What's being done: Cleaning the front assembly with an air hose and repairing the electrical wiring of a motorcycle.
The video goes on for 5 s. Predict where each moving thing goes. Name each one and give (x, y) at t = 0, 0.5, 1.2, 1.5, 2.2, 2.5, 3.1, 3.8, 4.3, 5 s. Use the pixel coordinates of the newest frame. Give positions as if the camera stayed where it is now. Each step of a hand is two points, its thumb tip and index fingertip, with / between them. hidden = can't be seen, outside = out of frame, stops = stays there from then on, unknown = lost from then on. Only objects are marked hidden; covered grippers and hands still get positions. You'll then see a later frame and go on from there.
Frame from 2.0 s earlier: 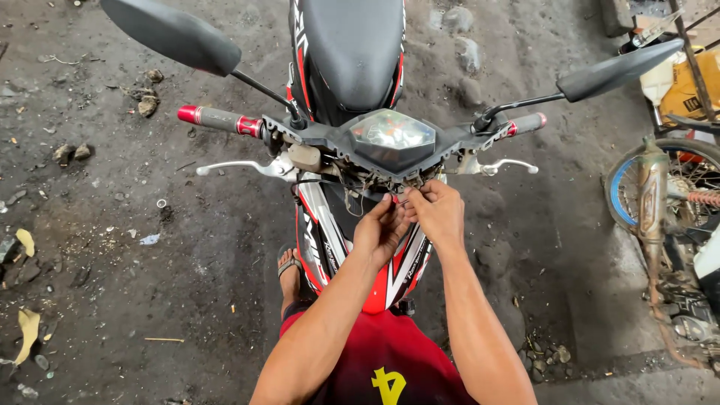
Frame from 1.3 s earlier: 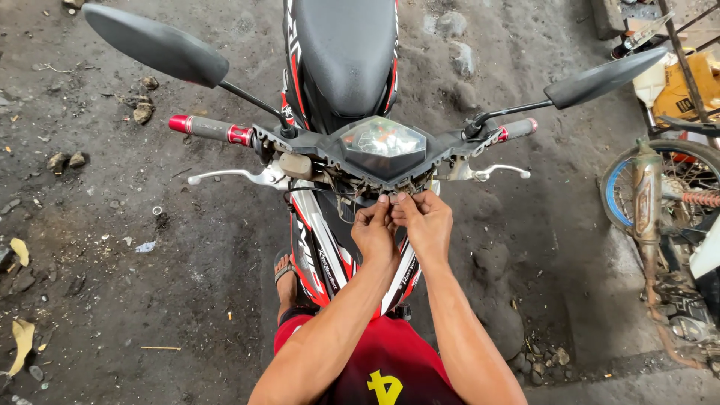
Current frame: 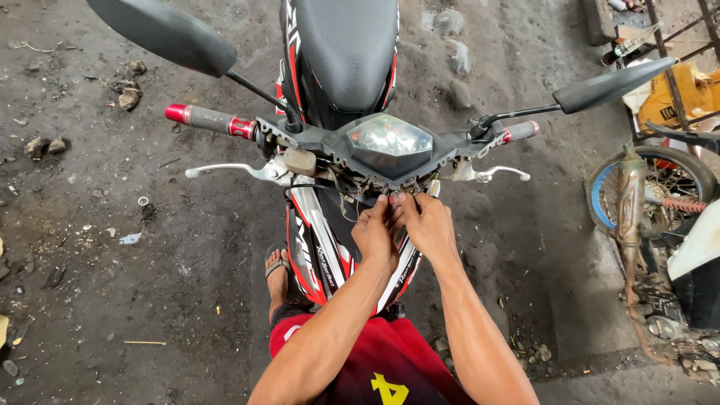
left hand: (385, 195)/(385, 210) (387, 196)/(386, 208) (387, 194)/(387, 207) (385, 194)/(384, 207) (388, 193)/(386, 206) (371, 198)/(384, 207) (377, 197)/(386, 198) (384, 184)/(399, 195) (396, 192)/(399, 196) (392, 194)/(392, 199)
right hand: (405, 197)/(405, 219) (403, 193)/(401, 214) (401, 193)/(402, 214) (405, 190)/(396, 211) (402, 193)/(390, 214) (400, 196)/(394, 215) (400, 200)/(403, 221) (420, 195)/(414, 201) (414, 202)/(418, 189) (417, 201)/(418, 199)

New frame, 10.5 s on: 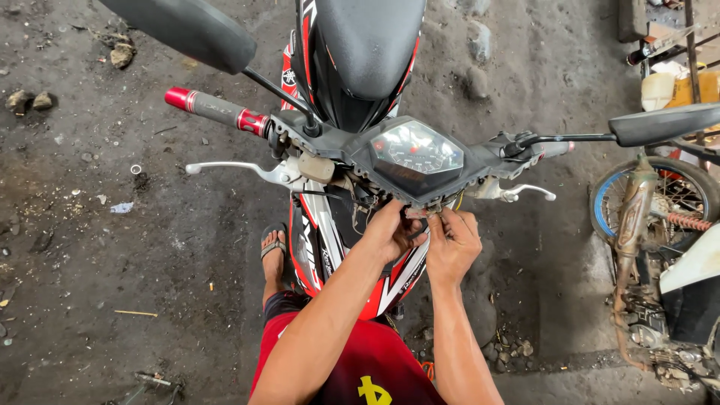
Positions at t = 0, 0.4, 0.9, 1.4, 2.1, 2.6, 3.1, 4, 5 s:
small black bulb socket with black wire lead: hidden hidden hidden hidden hidden (400, 279) (407, 294) (419, 318) (449, 225)
left hand: (411, 191)/(411, 209) (414, 196)/(414, 208) (414, 203)/(414, 208) (414, 208)/(416, 207) (418, 204)/(420, 202) (398, 255)/(410, 256) (373, 283)/(375, 300) (232, 159)/(243, 103) (249, 205)/(239, 196)
right hand: (433, 212)/(437, 212) (437, 215)/(434, 215) (438, 218)/(436, 215) (437, 219)/(436, 217) (441, 214)/(444, 214) (394, 320)/(421, 330) outside (401, 309)/(406, 323) (461, 211)/(458, 208)

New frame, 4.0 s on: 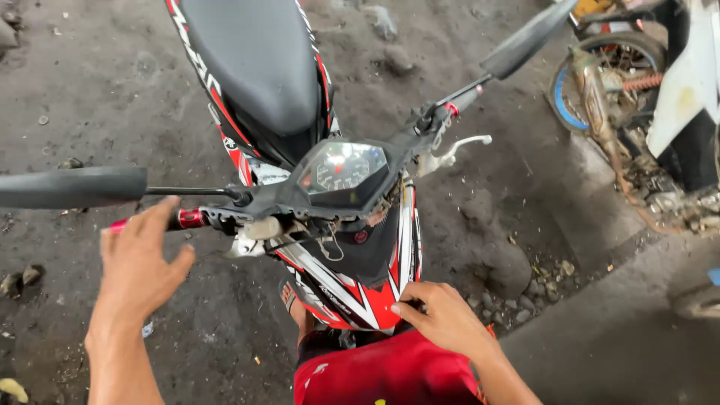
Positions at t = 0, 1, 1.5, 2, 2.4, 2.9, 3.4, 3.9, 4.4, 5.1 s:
motorcycle handlebar assembly with speedometer and mirrors: (343, 177) (343, 177) (343, 177) (343, 177) (343, 177) (343, 177) (339, 163) stops
small black bulb socket with black wire lead: (414, 305) (419, 204) (426, 219) (443, 221) (451, 190) (467, 212) (381, 301) (395, 289) (391, 289) (381, 283)
left hand: (187, 250)/(174, 198) (231, 276)/(219, 273) (302, 204)/(306, 198) (293, 180)/(302, 179) (277, 251)/(283, 251) (300, 256)/(302, 259) (207, 226)/(215, 193) (194, 225)/(226, 191) (199, 226)/(230, 176) (198, 225)/(224, 178)
right hand: (395, 305)/(406, 315) (423, 186)/(420, 184) (425, 202)/(430, 205) (441, 213)/(442, 208) (463, 184)/(463, 179) (458, 220)/(452, 212) (369, 313)/(360, 304) (386, 296)/(373, 288) (381, 296)/(371, 286) (374, 288)/(375, 294)

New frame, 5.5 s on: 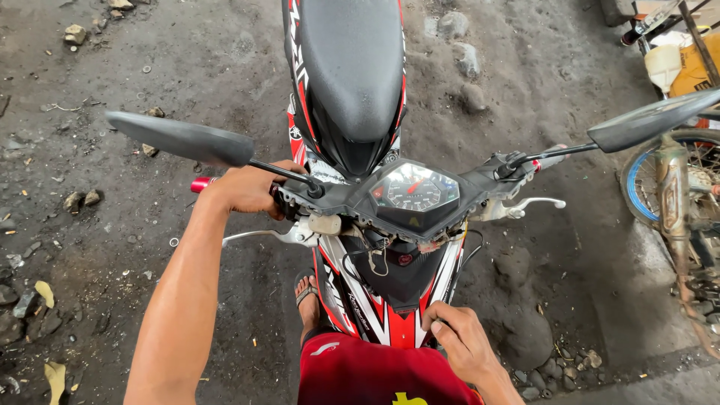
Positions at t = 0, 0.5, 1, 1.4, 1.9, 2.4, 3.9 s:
motorcycle handlebar assembly with speedometer and mirrors: (414, 197) (414, 198) (416, 199) (418, 199) (419, 195) (418, 196) (418, 224)
small black bulb socket with black wire lead: (435, 323) (440, 326) (430, 317) (386, 286) (376, 282) (374, 283) (381, 275)
left hand: (274, 218)/(302, 180) (272, 216)/(303, 187) (270, 219)/(295, 195) (278, 219)/(289, 203) (281, 218)/(299, 178) (287, 216)/(296, 188) (359, 206)/(368, 200)
right hand: (435, 322)/(429, 335) (442, 329)/(435, 338) (435, 324)/(424, 323) (382, 304)/(362, 287) (365, 290)/(360, 291) (367, 293)/(360, 292) (366, 297)/(361, 287)

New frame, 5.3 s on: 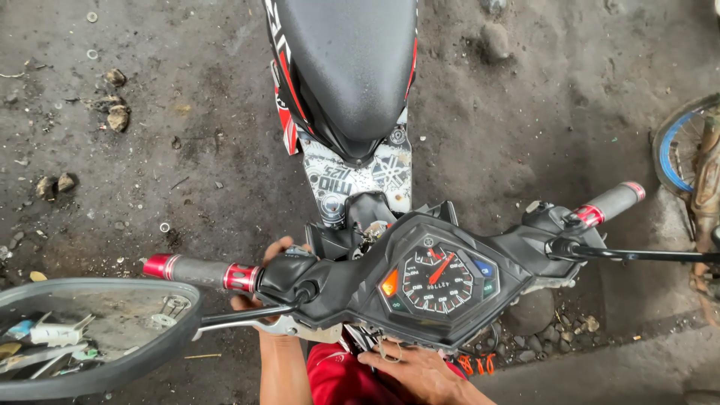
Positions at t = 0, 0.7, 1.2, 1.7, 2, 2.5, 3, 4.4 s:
motorcycle handlebar assembly with speedometer and mirrors: (436, 281) (436, 280) (438, 291) stops
small black bulb socket with black wire lead: hidden hidden (379, 360) (377, 364) (392, 390) (396, 317) (403, 329) (394, 334)
left hand: (289, 275)/(314, 234) (251, 285)/(276, 246) (249, 293)/(274, 247) (243, 290)/(271, 261) (262, 303)/(283, 267) (376, 339)/(365, 323) (400, 345)/(390, 339) (378, 321)/(360, 318)
right hand: (394, 383)/(363, 354) outside/(363, 356) (371, 379)/(363, 361) (374, 385)/(363, 367) outside/(363, 371) (403, 322)/(388, 318) (400, 319)/(403, 333) (396, 324)/(393, 343)

